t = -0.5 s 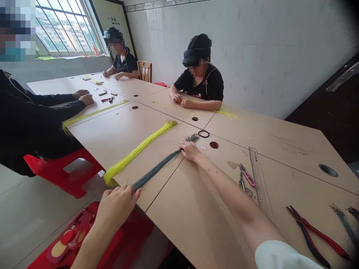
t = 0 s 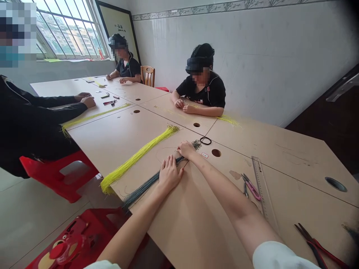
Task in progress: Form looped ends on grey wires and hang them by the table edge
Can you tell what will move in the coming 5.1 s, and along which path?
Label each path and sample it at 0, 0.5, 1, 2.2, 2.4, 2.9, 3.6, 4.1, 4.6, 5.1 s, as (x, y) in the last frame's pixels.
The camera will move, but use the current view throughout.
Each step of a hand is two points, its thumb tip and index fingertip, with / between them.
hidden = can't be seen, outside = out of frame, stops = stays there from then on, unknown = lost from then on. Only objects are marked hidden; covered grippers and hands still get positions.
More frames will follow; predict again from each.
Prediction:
single thin grey wire: hidden hidden hidden (195, 101) (216, 79) (248, 119) outside outside outside outside
left hand: (182, 168)/(178, 159) (182, 169)/(177, 159) (182, 169)/(177, 159) (182, 169)/(177, 159) (182, 169)/(178, 159) (182, 169)/(178, 160) (267, 201)/(268, 197) outside outside outside
right hand: (177, 151)/(178, 147) (173, 151)/(173, 147) (172, 151)/(172, 148) (193, 92)/(193, 97) (226, 60)/(219, 68) unknown

